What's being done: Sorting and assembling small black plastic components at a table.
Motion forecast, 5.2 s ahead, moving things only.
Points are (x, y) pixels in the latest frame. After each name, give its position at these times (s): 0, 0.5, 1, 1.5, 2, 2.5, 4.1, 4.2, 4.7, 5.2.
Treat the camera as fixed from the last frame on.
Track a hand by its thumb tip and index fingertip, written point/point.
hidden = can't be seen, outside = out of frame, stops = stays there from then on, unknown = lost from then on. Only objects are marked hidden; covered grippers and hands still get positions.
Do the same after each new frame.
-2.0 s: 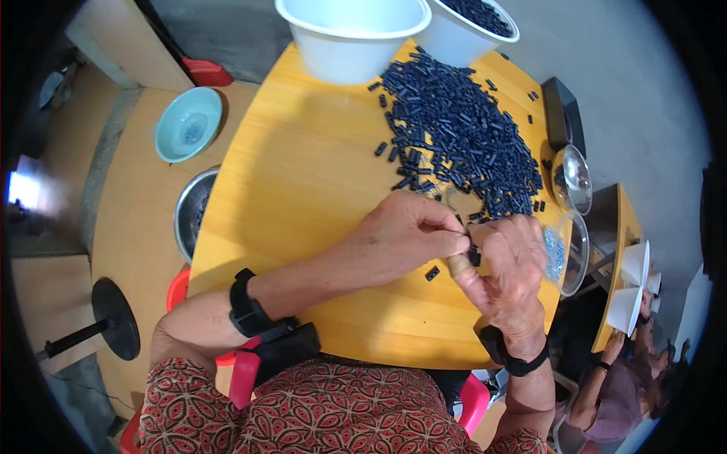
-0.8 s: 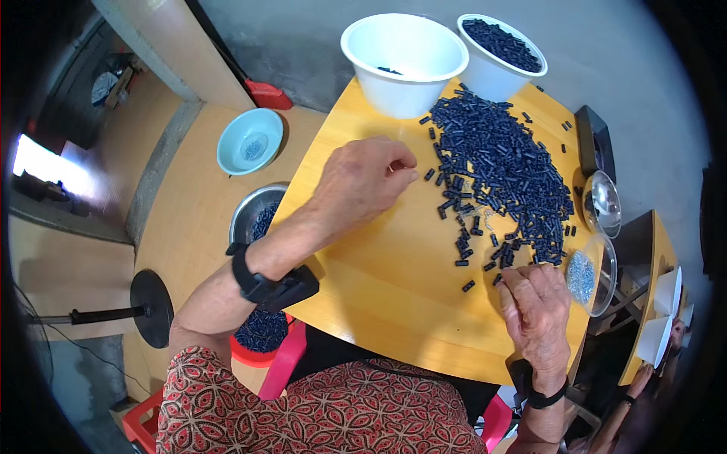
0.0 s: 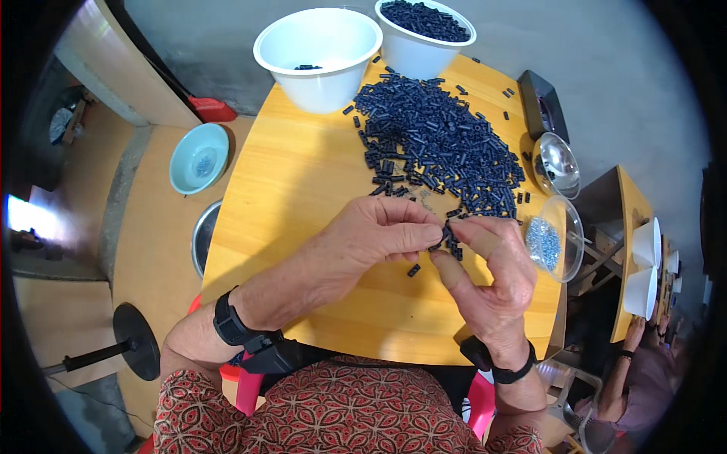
small black plastic component: (444, 232) (454, 233) (410, 171) (409, 173) (419, 183) (431, 204) (429, 201) (432, 201) (418, 190) (413, 186)
left hand: (436, 231)/(438, 230) (449, 240)/(453, 239) (406, 181)/(412, 181) (403, 177)/(407, 181) (412, 193)/(415, 191) (421, 215)/(424, 204) (423, 208)/(431, 205) (426, 212)/(431, 208) (413, 196)/(417, 194) (407, 192)/(411, 186)
right hand: (441, 255)/(458, 227) (453, 255)/(461, 236) (470, 221)/(472, 206) (440, 198)/(438, 193) (444, 202)/(444, 198) (443, 205)/(443, 192) (433, 213)/(436, 198) (431, 216)/(437, 203) (495, 219)/(500, 197) (426, 302)/(444, 241)

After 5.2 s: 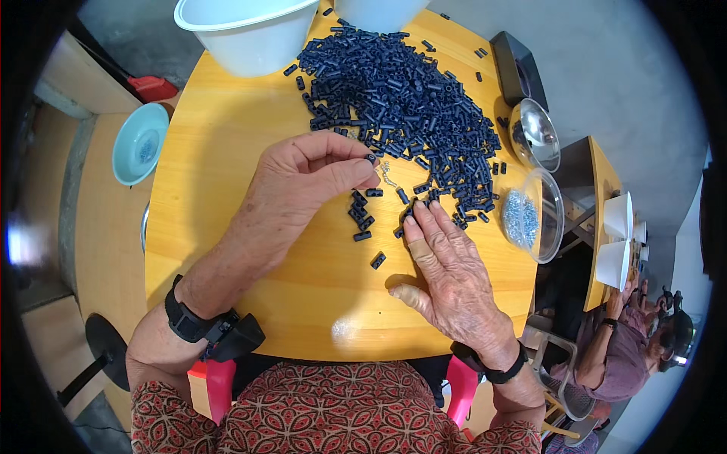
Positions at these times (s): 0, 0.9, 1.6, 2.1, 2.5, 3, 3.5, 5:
small black plastic component: (373, 160) (381, 172) (397, 193) (399, 193) (401, 190) (399, 195) (402, 193) (403, 201)
left hand: (365, 168)/(369, 159) (375, 182)/(376, 172) (392, 206)/(397, 194) (392, 205)/(398, 190) (394, 206)/(396, 188) (391, 210)/(395, 190) (392, 204)/(398, 191) (393, 212)/(398, 196)
right hand: (394, 292)/(411, 222) (451, 204)/(450, 193) (430, 219)/(427, 191) (403, 221)/(407, 167) (409, 224)/(417, 205) (404, 209)/(411, 192) (413, 201)/(410, 194) (412, 205)/(424, 197)

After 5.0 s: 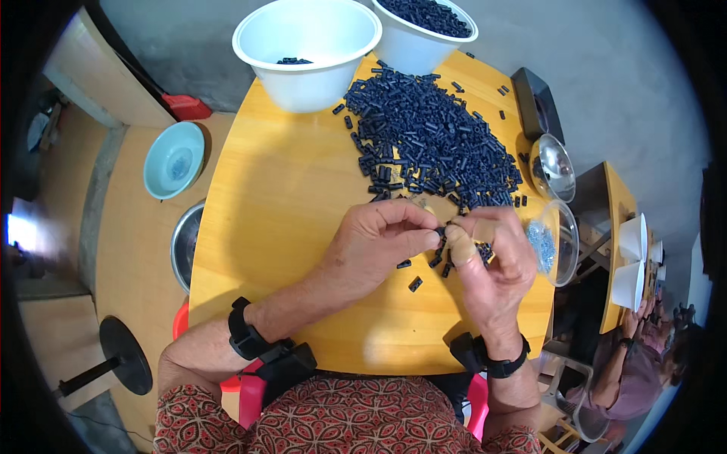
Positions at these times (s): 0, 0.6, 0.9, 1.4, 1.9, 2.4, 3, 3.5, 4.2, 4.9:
small black plastic component: (440, 233) (442, 227) (442, 227) (439, 224) (438, 224) (441, 220) (441, 224) (443, 228) (438, 232) (215, 155)
left hand: (430, 242)/(435, 228) (435, 238)/(439, 229) (433, 236)/(436, 230) (430, 230)/(438, 229) (430, 234)/(434, 224) (429, 232)/(435, 227) (431, 236)/(438, 229) (433, 239)/(437, 234) (431, 242)/(433, 238) (214, 178)/(218, 164)
right hand: (448, 236)/(458, 230) (445, 248)/(461, 217) (440, 246)/(453, 217) (443, 243)/(451, 217) (449, 231)/(455, 229) (438, 245)/(449, 212) (445, 245)/(452, 215) (438, 249)/(450, 214) (432, 246)/(452, 247) (471, 236)/(469, 216)

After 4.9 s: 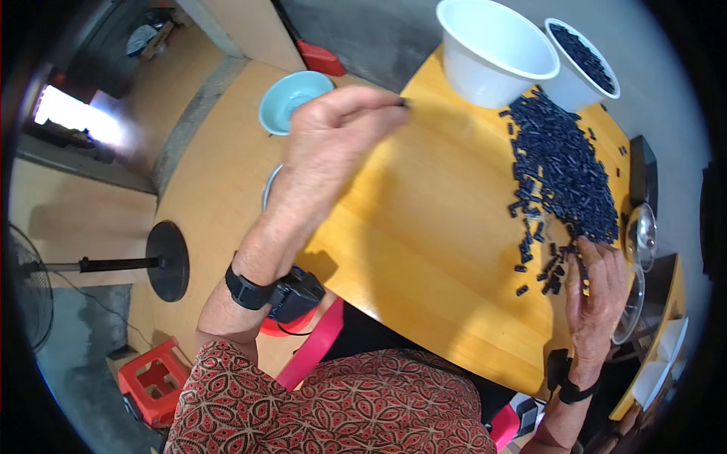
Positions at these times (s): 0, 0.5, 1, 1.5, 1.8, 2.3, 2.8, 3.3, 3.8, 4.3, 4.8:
small black plastic component: hidden hidden hidden (541, 203) (539, 205) (542, 209) (559, 248) (561, 251) (562, 243) (559, 243) (549, 195)
left hand: (397, 123)/(400, 113) (326, 150)/(329, 133) (531, 211)/(534, 203) (532, 204)/(535, 199) (531, 203)/(534, 198) (530, 206)/(535, 203) (548, 249)/(549, 245) (553, 251)/(554, 250) (557, 246)/(557, 248) (552, 248)/(552, 245) (547, 195)/(545, 198)
right hand: (577, 261)/(583, 242) (571, 264)/(577, 247) (567, 280)/(573, 273) (569, 275)/(571, 266) (555, 263)/(559, 255) (555, 252)/(560, 246) (560, 259)/(570, 255) (559, 263)/(572, 255) (554, 259)/(571, 246) (556, 256)/(568, 242) (551, 243)/(553, 236)

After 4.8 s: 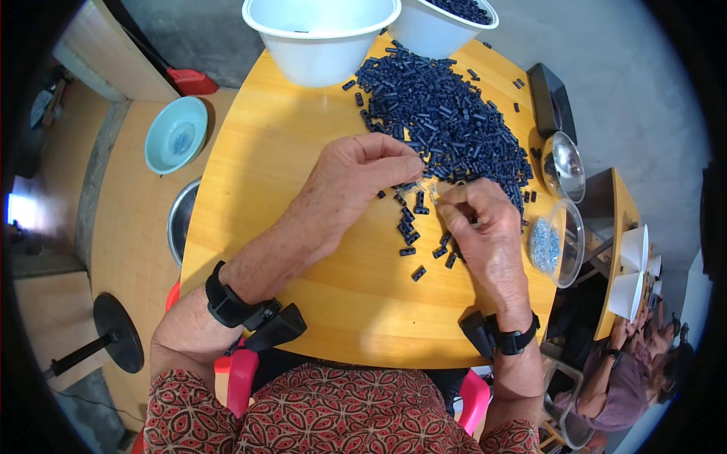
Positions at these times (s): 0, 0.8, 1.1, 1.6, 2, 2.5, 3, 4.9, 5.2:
small black plastic component: (423, 161) (442, 188) (445, 188) (450, 203) (448, 216) (450, 220) (453, 207) stops
left hand: (418, 163)/(420, 166) (435, 197)/(437, 192) (437, 199)/(441, 190) (435, 210)/(437, 195) (433, 221)/(437, 209) (434, 227)/(441, 214) (438, 217)/(442, 200) (444, 213)/(447, 206) (444, 216)/(448, 208)
right hand: (449, 209)/(450, 201) (457, 209)/(466, 198) (457, 209)/(465, 199) (459, 213)/(461, 201) (460, 221)/(465, 208) (456, 223)/(462, 204) (458, 215)/(464, 209) (449, 222)/(465, 206) (450, 222)/(461, 212)

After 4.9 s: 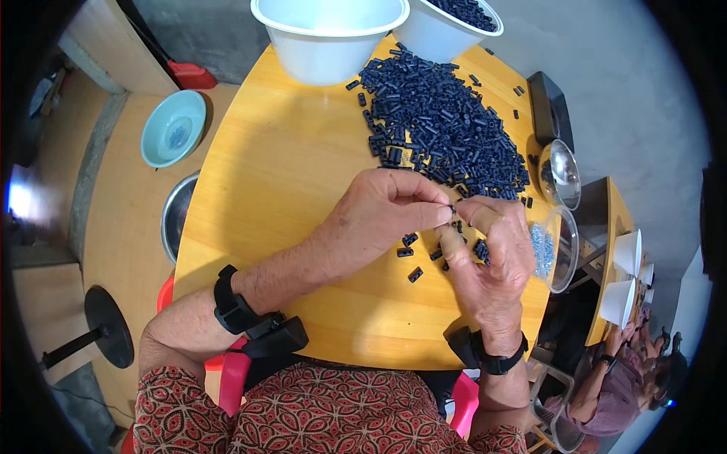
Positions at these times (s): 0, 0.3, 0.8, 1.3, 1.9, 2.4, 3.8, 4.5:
small black plastic component: (452, 210) (452, 211) (451, 206) (440, 206) (430, 182) (429, 186) (458, 227) (456, 225)
small black plastic insert: hidden hidden hidden hidden hidden (486, 240) (472, 221) (464, 225)
left hand: (443, 216)/(446, 210) (443, 220)/(447, 212) (445, 214)/(451, 207) (439, 214)/(445, 206) (425, 189)/(429, 183) (427, 193)/(426, 187) (447, 234)/(452, 222) (445, 233)/(445, 222)
right hand: (447, 226)/(464, 210) (449, 225)/(460, 216) (450, 219)/(460, 207) (439, 229)/(449, 209) (494, 274)/(499, 265) (494, 251)/(497, 243) (474, 229)/(482, 210) (466, 236)/(475, 228)

